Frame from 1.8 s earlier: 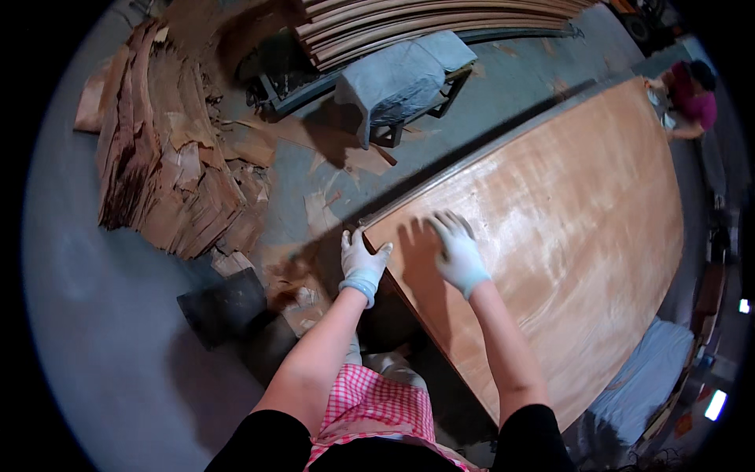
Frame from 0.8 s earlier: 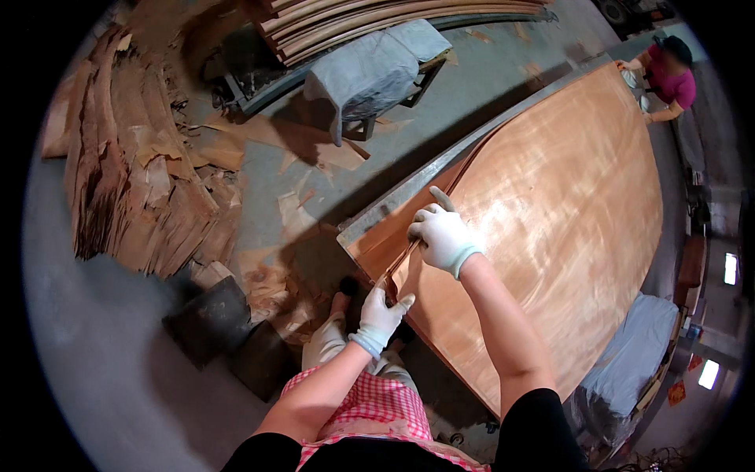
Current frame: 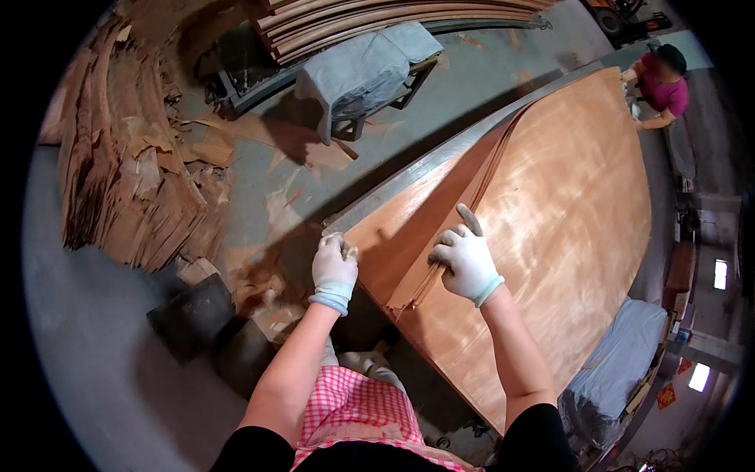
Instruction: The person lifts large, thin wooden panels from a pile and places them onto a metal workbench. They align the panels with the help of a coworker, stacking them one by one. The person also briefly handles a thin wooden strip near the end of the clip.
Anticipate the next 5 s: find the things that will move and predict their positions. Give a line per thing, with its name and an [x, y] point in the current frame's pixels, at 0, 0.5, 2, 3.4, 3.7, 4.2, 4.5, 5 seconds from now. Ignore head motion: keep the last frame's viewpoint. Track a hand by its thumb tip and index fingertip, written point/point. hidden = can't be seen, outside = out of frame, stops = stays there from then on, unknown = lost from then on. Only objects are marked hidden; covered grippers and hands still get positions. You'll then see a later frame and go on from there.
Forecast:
bundle of thin wood veneer sheets: [560, 230] [541, 221] [521, 264] [529, 240] [532, 251] [529, 278] [508, 286] [544, 320]
left hand: [355, 251]/[343, 242] [344, 247]/[345, 245] [351, 275]/[351, 274] [370, 303]/[364, 283] [368, 294]/[360, 276] [385, 280]/[372, 279] [362, 273]/[365, 276] [412, 283]/[402, 287]
right hand: [453, 261]/[439, 264] [420, 230]/[399, 209] [424, 374]/[425, 366] [417, 320]/[425, 290] [421, 321]/[431, 294] [426, 323]/[440, 295] [428, 353]/[442, 325] [440, 401]/[436, 391]

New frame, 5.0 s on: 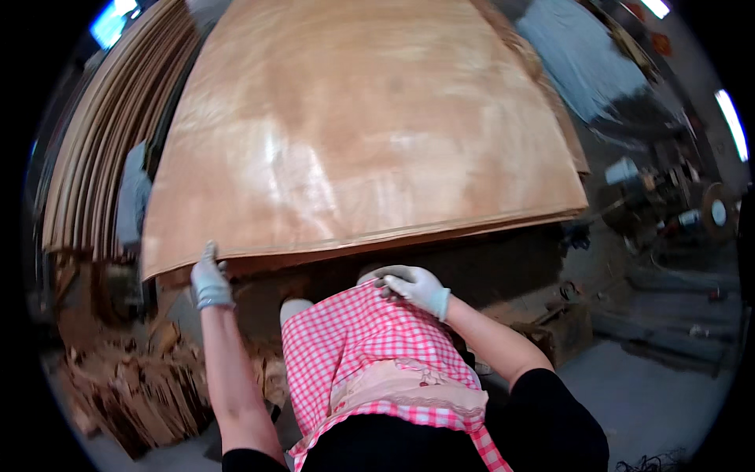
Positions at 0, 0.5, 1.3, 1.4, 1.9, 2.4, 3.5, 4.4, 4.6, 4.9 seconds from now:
bundle of thin wood veneer sheets: [360, 100] [402, 91] [386, 88] [354, 87] [302, 102] [297, 95] [332, 90] [329, 78] [333, 79] [348, 79]
left hand: [208, 240]/[212, 249] [207, 252]/[214, 253] [216, 250]/[225, 241] [200, 259]/[208, 250] [227, 249]/[219, 267] [216, 238]/[220, 248] [219, 245]/[227, 258] [222, 241]/[228, 251] [227, 241]/[234, 252] [228, 241]/[234, 252]
right hand: [388, 277]/[376, 274] [475, 202]/[460, 210] [484, 218]/[470, 219] [463, 206]/[452, 209] [491, 207]/[478, 205] [494, 210]/[479, 210] [465, 202]/[455, 215] [461, 198]/[455, 211] [466, 206]/[458, 207] [460, 207]/[458, 211]

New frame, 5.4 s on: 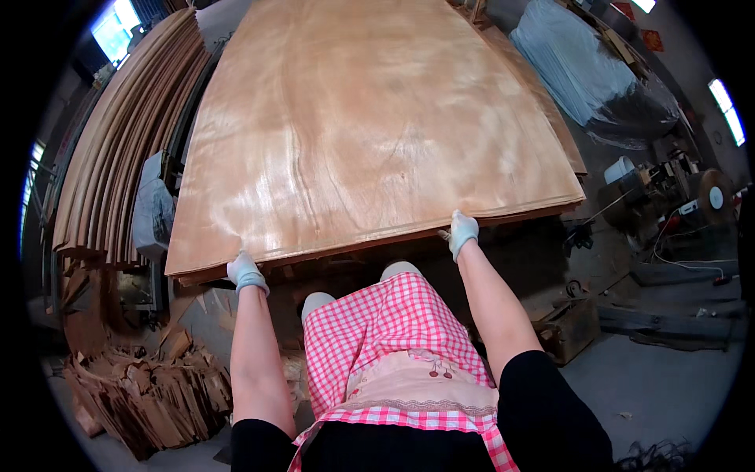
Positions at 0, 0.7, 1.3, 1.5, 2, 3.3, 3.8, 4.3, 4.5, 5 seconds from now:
bundle of thin wood veneer sheets: [360, 94] [367, 84] [373, 83] [376, 79] [371, 78] [389, 80] [389, 77] [400, 81] [411, 104] [406, 110]
right hand: [454, 209]/[453, 212] [457, 215]/[451, 218] [459, 210]/[454, 215] [464, 207]/[457, 213] [461, 210]/[454, 215] [465, 210]/[454, 217] [465, 210]/[452, 217] [468, 202]/[455, 211] stops

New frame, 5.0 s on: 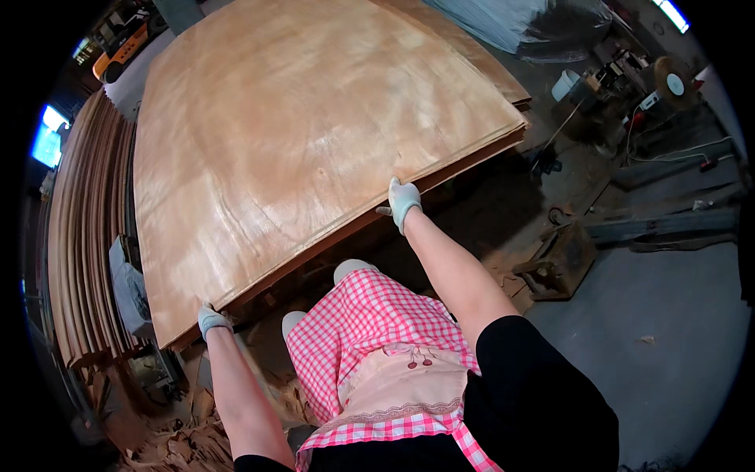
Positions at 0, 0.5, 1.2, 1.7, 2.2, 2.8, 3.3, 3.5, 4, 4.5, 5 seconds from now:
bundle of thin wood veneer sheets: [304, 112] [283, 118] [287, 118] [237, 149] [229, 156] [320, 109] [333, 104] [327, 103] [340, 101] stops
left hand: [205, 298]/[212, 295] [206, 306]/[212, 308] [232, 310]/[233, 305] [274, 252]/[290, 247] [290, 254]/[296, 258] [298, 271]/[304, 269] [296, 278]/[301, 274] [296, 278]/[300, 273] [303, 277]/[309, 272] [304, 230]/[328, 227] [317, 231]/[325, 234]
right hand: [396, 177]/[393, 188] [410, 200]/[404, 199] [403, 199]/[401, 194] [398, 164]/[393, 169] [405, 179]/[405, 181] [448, 201]/[450, 195] [444, 188]/[450, 177] [444, 181]/[445, 170] [467, 154]/[458, 160] [442, 138]/[441, 148] [448, 151]/[443, 175]

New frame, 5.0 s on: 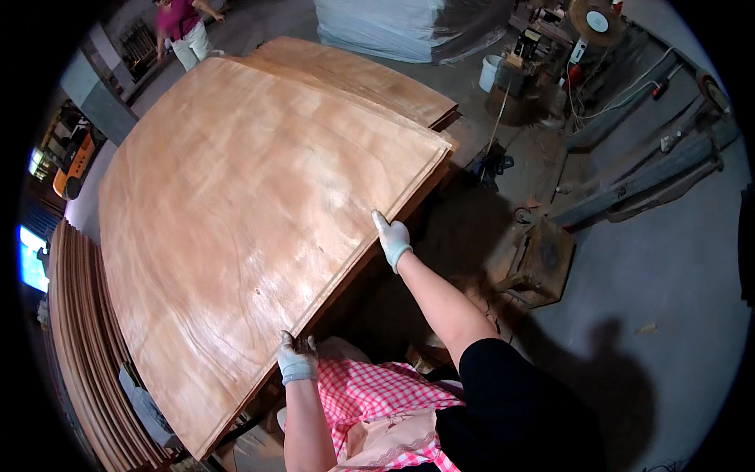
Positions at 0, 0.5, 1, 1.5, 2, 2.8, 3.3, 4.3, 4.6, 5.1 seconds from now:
bundle of thin wood veneer sheets: [254, 203] [254, 195] [234, 205] [215, 197] [173, 262] [176, 214] [185, 207] [153, 230] [148, 233] [148, 236]
left hand: [280, 330]/[289, 329] [280, 335]/[290, 331] [286, 353]/[294, 350] [260, 391]/[280, 376] [210, 435]/[216, 418] [205, 429]/[210, 421] [191, 437]/[196, 429] [178, 422]/[182, 410] stops
right hand: [374, 212]/[380, 234] [377, 216]/[381, 235] [374, 203]/[390, 205] [346, 150]/[355, 153] [409, 179]/[406, 179] [414, 196]/[421, 197] [417, 151]/[418, 154] [333, 137]/[343, 140] [321, 137]/[333, 142] [298, 174]/[308, 173]

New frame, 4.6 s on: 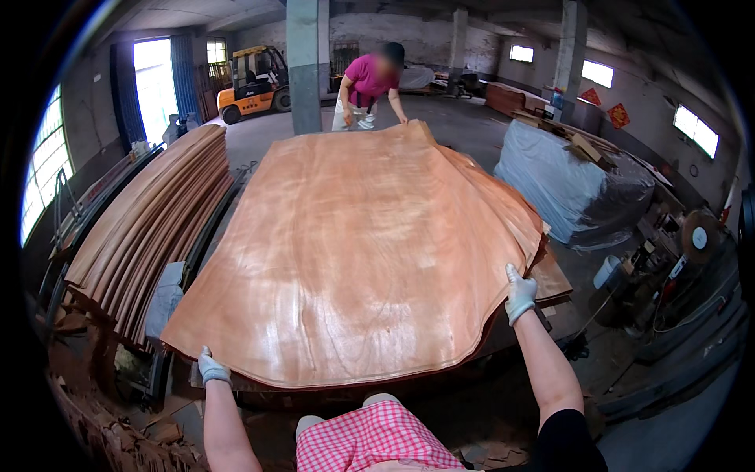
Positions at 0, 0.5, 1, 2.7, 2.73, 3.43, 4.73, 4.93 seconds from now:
bundle of thin wood veneer sheets: [356, 224] [354, 226] [338, 235] [331, 236] [332, 235] [357, 241] [293, 208] [249, 193]
left hand: [203, 343]/[214, 340] [209, 342]/[219, 339] [210, 342]/[221, 340] [233, 326]/[231, 321] [235, 324]/[232, 320] [354, 375]/[359, 353] [258, 331]/[259, 339] [212, 312]/[216, 318]
right hand: [510, 264]/[511, 272] [494, 277]/[495, 280] [409, 337]/[402, 309] [388, 348]/[398, 326] [387, 347]/[397, 326] [396, 358]/[401, 335] [371, 330]/[378, 328] [298, 320]/[307, 322]

